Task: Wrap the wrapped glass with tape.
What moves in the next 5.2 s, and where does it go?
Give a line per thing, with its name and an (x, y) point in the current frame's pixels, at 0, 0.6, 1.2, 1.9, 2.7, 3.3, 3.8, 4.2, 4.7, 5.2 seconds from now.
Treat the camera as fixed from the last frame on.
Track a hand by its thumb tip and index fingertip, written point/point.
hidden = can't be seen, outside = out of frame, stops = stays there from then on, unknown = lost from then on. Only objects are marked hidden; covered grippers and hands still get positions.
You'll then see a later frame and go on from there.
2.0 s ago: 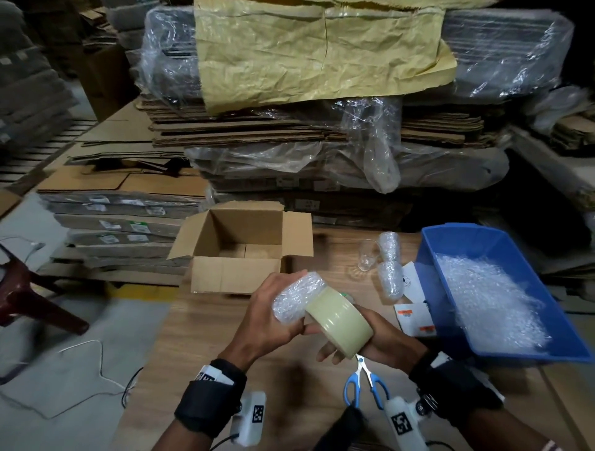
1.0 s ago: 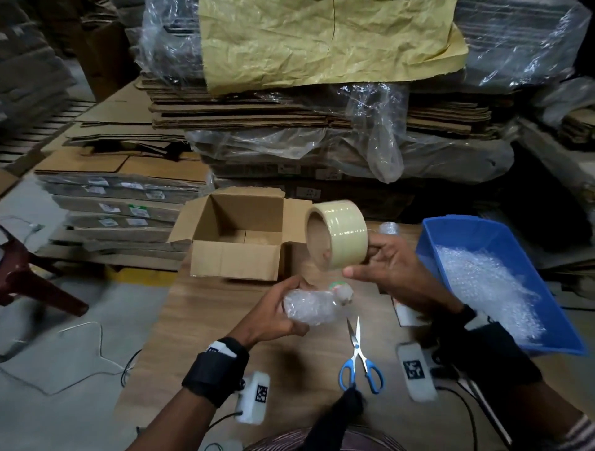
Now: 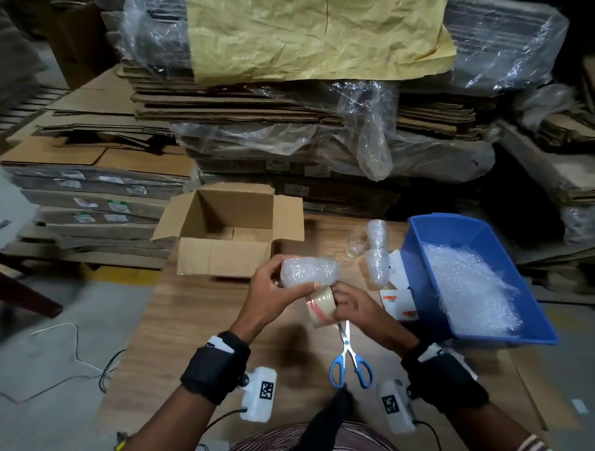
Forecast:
bubble-wrapped glass: (310, 272) (312, 271) (297, 283) (334, 307) (329, 319) (337, 311) (368, 287) (370, 278) (356, 281) (336, 290)
roll of clear tape: (322, 306) (331, 304) (330, 301) (328, 227) (328, 283) (329, 303) (330, 321) (311, 336) (309, 345) (315, 340)
left hand: (316, 285)/(302, 262) (314, 288)/(301, 263) (312, 301)/(304, 269) (322, 329)/(320, 281) (309, 340)/(310, 288) (323, 322)/(322, 282) (341, 320)/(344, 284) (323, 343)/(334, 303) (308, 363)/(339, 311) (326, 294)/(343, 305)
right hand: (327, 310)/(315, 290) (314, 293)/(322, 291) (324, 310)/(329, 292) (332, 245)/(329, 217) (337, 279)/(352, 295) (326, 332)/(321, 285) (369, 286)/(352, 276) (367, 277)/(362, 259) (350, 298)/(348, 256) (328, 306)/(328, 268)

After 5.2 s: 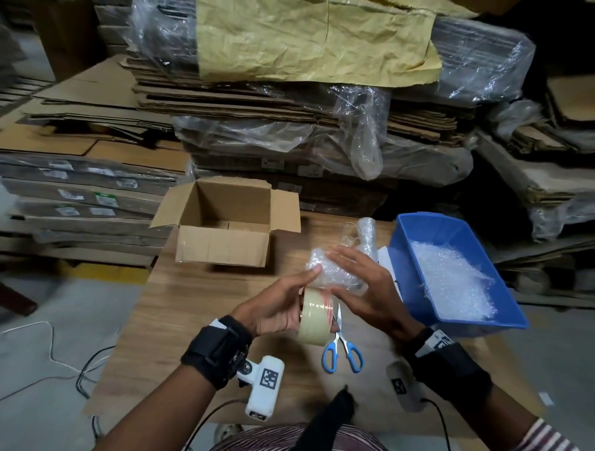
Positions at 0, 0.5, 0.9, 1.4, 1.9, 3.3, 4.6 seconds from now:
bubble-wrapped glass: (335, 272) (338, 278) (338, 264) (324, 271) (303, 274) (298, 250) (300, 293)
roll of clear tape: (316, 316) (314, 317) (319, 244) (336, 304) (339, 305) (346, 261) (347, 264)
left hand: (328, 272)/(341, 286) (327, 292)/(332, 277) (331, 281)/(326, 248) (326, 296)/(320, 277) (312, 272)/(316, 279) (300, 265)/(300, 245) (298, 317)/(312, 289)
right hand: (327, 287)/(328, 251) (337, 291)/(331, 263) (335, 288)/(336, 241) (331, 292)/(348, 219) (328, 299)/(329, 284) (353, 248)/(344, 254) (362, 267)/(344, 246)

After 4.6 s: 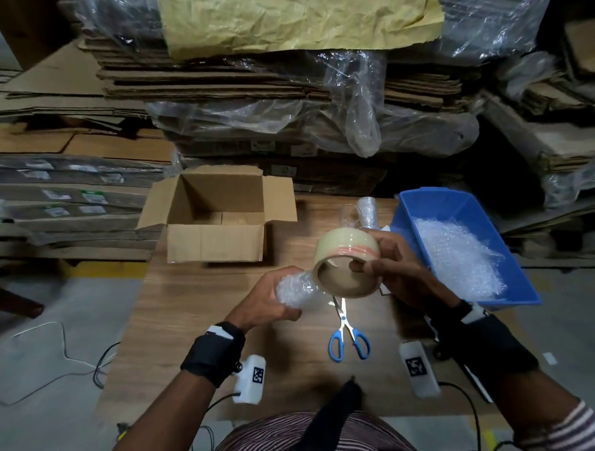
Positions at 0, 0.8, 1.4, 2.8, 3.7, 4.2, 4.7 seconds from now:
bubble-wrapped glass: (299, 290) (305, 274) (301, 258) (296, 294) (300, 294) (299, 294) (286, 323)
roll of clear tape: (347, 262) (294, 223) (324, 216) (340, 295) (333, 238) (325, 245) (304, 276)
left hand: (300, 314)/(312, 285) (303, 294)/(281, 249) (286, 263)/(291, 225) (316, 333)/(286, 248) (307, 325)/(305, 270) (305, 299)/(304, 272) (306, 301)/(292, 289)
right hand: (364, 266)/(343, 241) (290, 217)/(286, 208) (328, 218)/(329, 200) (340, 286)/(341, 283) (344, 245)/(329, 228) (313, 263)/(326, 233) (318, 262)/(328, 259)

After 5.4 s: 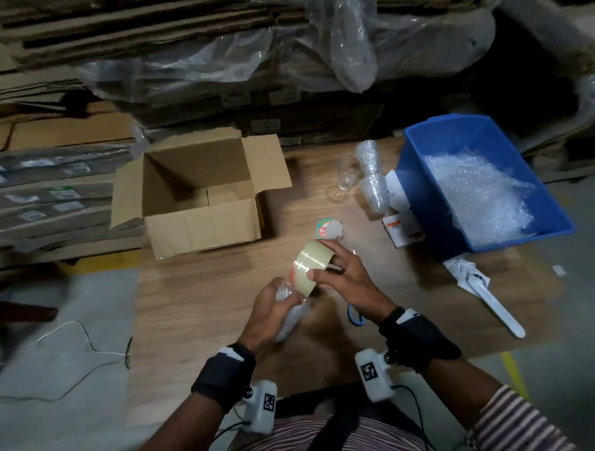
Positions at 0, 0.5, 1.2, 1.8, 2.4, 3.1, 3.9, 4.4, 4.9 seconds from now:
bubble-wrapped glass: (291, 312) (281, 302) (268, 306) (268, 320) (265, 316) (269, 317) (265, 324) (278, 322) (283, 328)
roll of clear tape: (311, 268) (310, 257) (291, 290) (301, 300) (301, 298) (316, 309) (312, 302) (312, 281) (327, 283)
blue-handled scissors: (354, 305) (354, 305) (354, 305) (354, 305) (354, 305) (354, 305) (354, 305) (354, 305) (365, 290)
left hand: (301, 294)/(297, 287) (287, 288)/(279, 271) (277, 295)/(270, 273) (279, 309)/(279, 280) (277, 303)/(276, 275) (279, 298)/(278, 276) (277, 305)/(273, 280) (290, 295)/(283, 281) (290, 302)/(288, 286)
right hand: (308, 274)/(313, 244) (307, 273)/(321, 235) (293, 302)/(272, 274) (291, 317)/(282, 291) (296, 316)/(281, 281) (294, 312)/(293, 292) (291, 305)/(288, 297) (306, 306)/(294, 283) (360, 317)/(377, 316)

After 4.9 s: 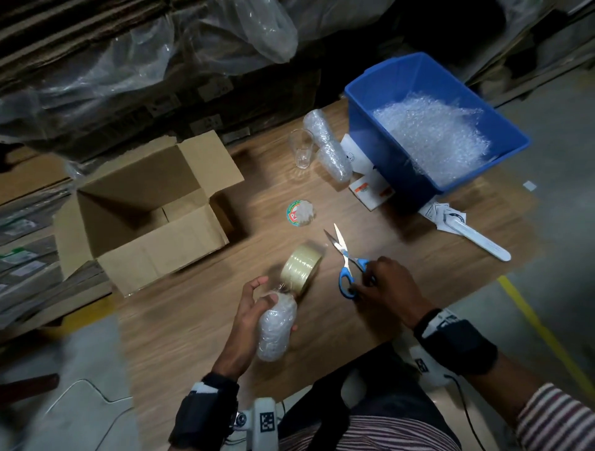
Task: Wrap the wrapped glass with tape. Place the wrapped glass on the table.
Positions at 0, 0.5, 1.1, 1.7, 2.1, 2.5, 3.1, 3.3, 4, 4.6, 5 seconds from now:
bubble-wrapped glass: (276, 325) (278, 329) (282, 330) (279, 328) (278, 330) (280, 338) (267, 327) (272, 317) (304, 273) (323, 238) (319, 209)
blue-handled scissors: (349, 261) (363, 263) (340, 303) (318, 302) (321, 300) (321, 302) (328, 280) (325, 278) (330, 279) stops
left hand: (275, 298)/(270, 282) (279, 303)/(271, 283) (283, 309)/(269, 283) (281, 306)/(247, 271) (285, 310)/(255, 271) (284, 323)/(255, 276) (261, 303)/(274, 295) (261, 292)/(276, 285) (288, 242)/(284, 222) (286, 192)/(310, 209) (276, 171)/(295, 194)
right hand: (352, 289)/(369, 283) (366, 286)/(382, 289) (338, 290)/(348, 326) (317, 294)/(332, 320) (321, 303)/(339, 317) (317, 298)/(331, 323) (336, 281)/(362, 279) (344, 276)/(359, 279) (311, 284)/(288, 234) (327, 229)/(333, 168) (338, 236)/(330, 190)

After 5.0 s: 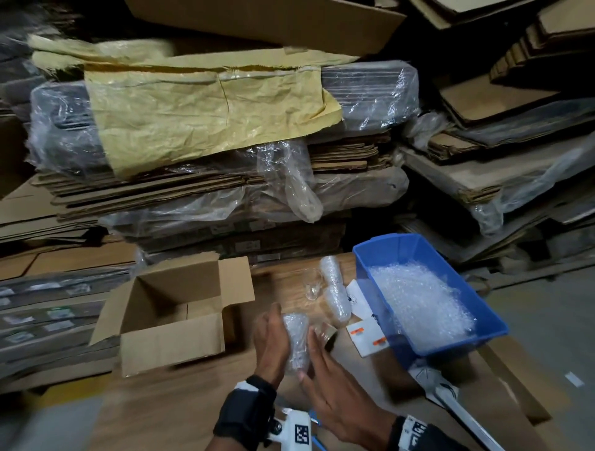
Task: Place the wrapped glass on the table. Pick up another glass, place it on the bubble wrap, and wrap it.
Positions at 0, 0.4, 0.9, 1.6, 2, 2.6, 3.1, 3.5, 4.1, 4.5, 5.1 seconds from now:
bubble-wrapped glass: (296, 341) (312, 321) (310, 308) (314, 306) (317, 320) (318, 311) stops
clear drinking glass: (312, 285) (312, 285) (312, 285) (312, 285) (312, 285) (312, 285) (312, 285) (312, 282) (307, 276) (288, 296) (245, 386)
left hand: (275, 301)/(285, 324) (304, 297)/(324, 307) (306, 311)/(312, 309) (313, 303)/(311, 315) (317, 328)/(310, 328) (316, 331)/(316, 310) (302, 308)/(296, 293) (309, 284)/(308, 270) (306, 277)/(305, 264) (272, 302)/(276, 283) (229, 413)/(219, 398)
right hand: (303, 370)/(310, 327) (309, 335)/(313, 305) (304, 309)/(318, 311) (311, 315)/(321, 313) (318, 339)/(324, 326) (330, 328)/(328, 323) (320, 292)/(325, 283) (311, 284)/(313, 272) (306, 280)/(312, 264) (283, 305)/(291, 278) (233, 415)/(237, 375)

